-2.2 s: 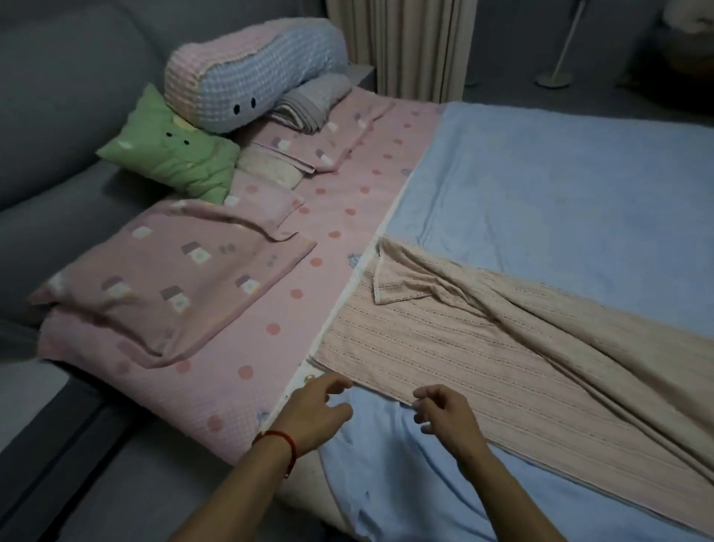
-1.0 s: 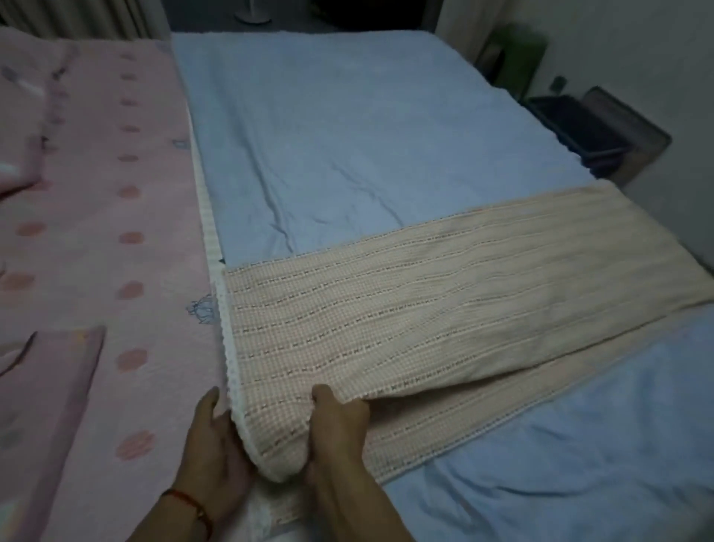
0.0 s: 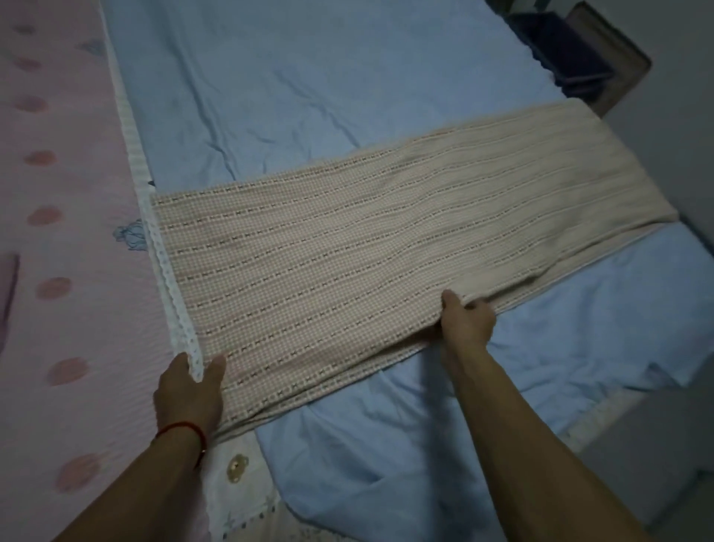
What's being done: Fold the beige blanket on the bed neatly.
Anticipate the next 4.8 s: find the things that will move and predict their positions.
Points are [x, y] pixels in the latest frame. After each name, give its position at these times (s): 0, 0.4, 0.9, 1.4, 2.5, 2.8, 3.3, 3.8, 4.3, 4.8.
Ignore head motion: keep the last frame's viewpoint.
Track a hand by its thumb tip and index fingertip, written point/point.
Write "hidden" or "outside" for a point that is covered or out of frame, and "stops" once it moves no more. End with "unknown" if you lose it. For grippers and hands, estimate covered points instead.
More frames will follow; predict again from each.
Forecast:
beige striped blanket: [413, 240] [421, 246] [394, 238] [434, 219] [465, 212] [468, 220] [442, 228] [471, 212] [439, 235] [432, 241]
left hand: [219, 353]/[212, 362] [219, 358]/[203, 372] [428, 332]/[440, 276] [434, 312]/[435, 274] [553, 280]/[552, 273] [576, 271]/[576, 272] [580, 264]/[567, 229] [564, 148]/[563, 176] [484, 215]/[480, 200] [447, 150]/[436, 160]
right hand: [448, 291]/[449, 297] [441, 321]/[441, 329] [490, 332]/[498, 329] [479, 351]/[487, 351] [659, 221]/[648, 232] [662, 220]/[653, 233] [656, 194]/[648, 201] [637, 173]/[616, 160] [559, 265]/[523, 245] [534, 222]/[547, 196]

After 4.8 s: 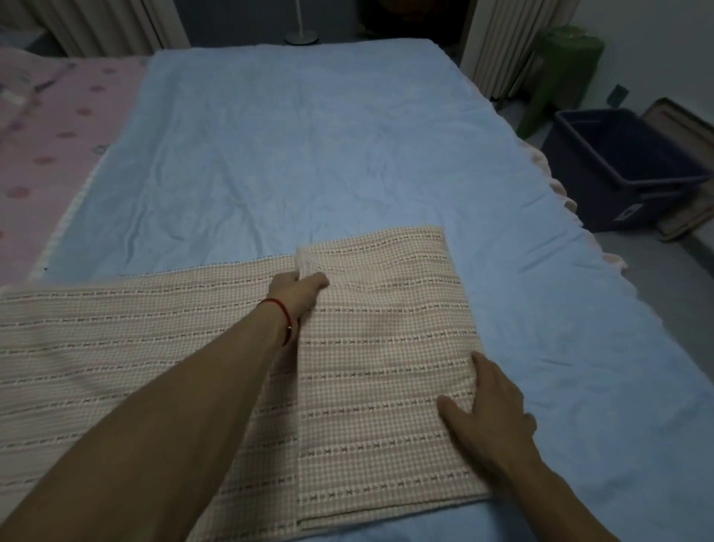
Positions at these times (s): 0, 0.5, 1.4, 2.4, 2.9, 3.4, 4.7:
beige striped blanket: [312, 380] [266, 360] [172, 403] [113, 416] [3, 434] outside outside
left hand: [327, 276]/[323, 283] [321, 336]/[321, 360] [309, 438]/[298, 380] [38, 518]/[44, 504] outside outside outside
right hand: [440, 390]/[480, 351] [458, 394]/[471, 357] [366, 393]/[361, 398] [219, 448]/[269, 434] [100, 431]/[127, 410] outside outside

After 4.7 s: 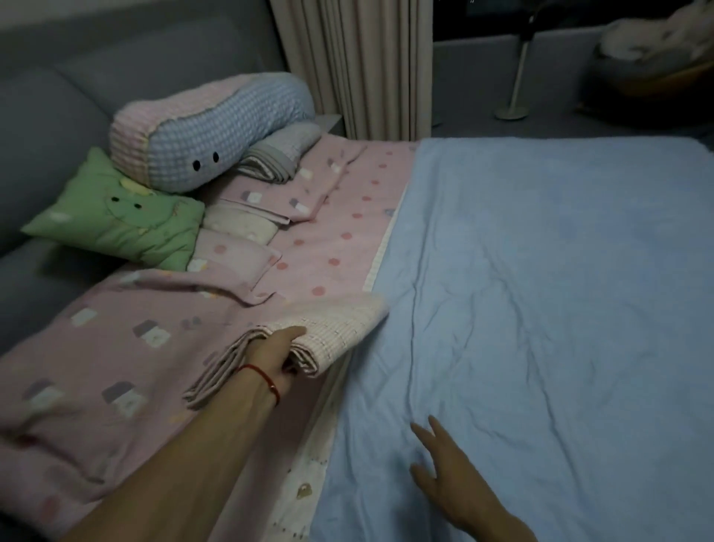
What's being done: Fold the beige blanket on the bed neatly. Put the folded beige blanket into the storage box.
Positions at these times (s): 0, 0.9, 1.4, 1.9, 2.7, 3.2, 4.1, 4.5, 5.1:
beige striped blanket: [307, 330] hidden hidden hidden hidden outside outside outside outside

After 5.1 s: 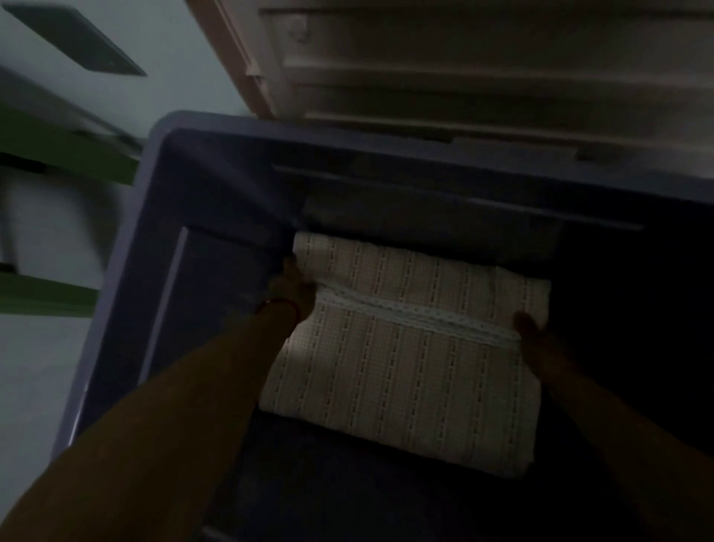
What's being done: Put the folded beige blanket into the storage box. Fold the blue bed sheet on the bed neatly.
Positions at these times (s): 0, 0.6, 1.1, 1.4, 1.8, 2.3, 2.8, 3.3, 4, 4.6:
beige striped blanket: [407, 346] [405, 348] [376, 346] stops
left hand: [310, 279]/[289, 258] [334, 319]/[340, 272] unknown
right hand: [519, 310]/[530, 309] [468, 337]/[478, 298] unknown

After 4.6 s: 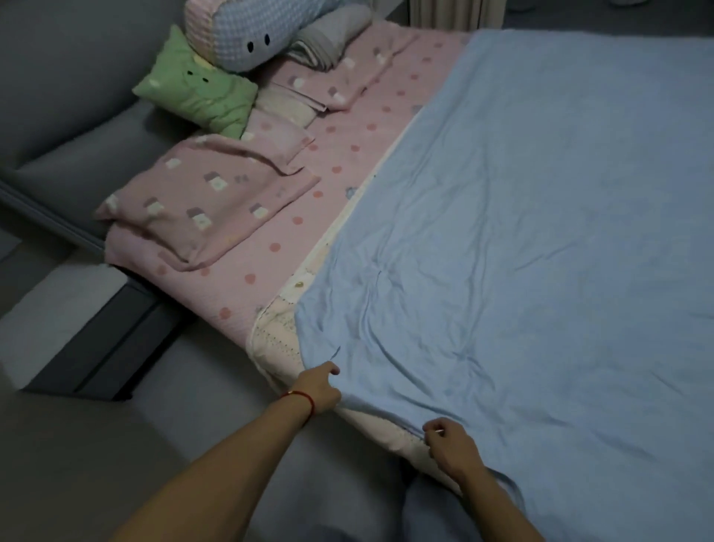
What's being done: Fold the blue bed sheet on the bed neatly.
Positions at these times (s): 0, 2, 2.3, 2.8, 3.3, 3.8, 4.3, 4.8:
blue bed sheet: [547, 246] hidden [504, 232] [504, 232] [591, 279] [682, 290] outside outside
right hand: [426, 434]/[421, 438] [352, 449]/[346, 450] outside outside outside outside outside outside

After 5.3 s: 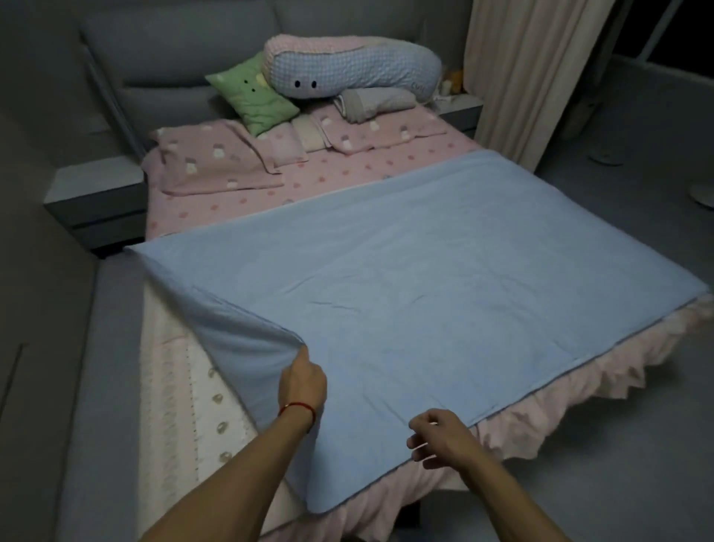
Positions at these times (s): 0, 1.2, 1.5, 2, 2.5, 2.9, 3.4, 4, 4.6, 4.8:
blue bed sheet: [441, 274] [492, 265] [476, 287] [477, 292] [476, 278] [465, 268] [441, 255] [408, 242] [353, 247] [357, 249]
left hand: [306, 370]/[306, 352] [509, 377]/[495, 378] [415, 417]/[407, 446] [397, 456]/[374, 466] [439, 393]/[412, 392] [479, 349]/[446, 336] [412, 273]/[386, 261] [374, 259]/[358, 250] [370, 265]/[352, 268] [370, 260]/[353, 256]
right hand: [416, 427]/[414, 434] [519, 339]/[516, 338] [517, 337]/[522, 341] [535, 344]/[541, 346] [520, 342]/[514, 328] [488, 310]/[486, 306] [447, 284]/[439, 263] [417, 248]/[423, 246] [295, 274]/[281, 260] [292, 257]/[290, 254]

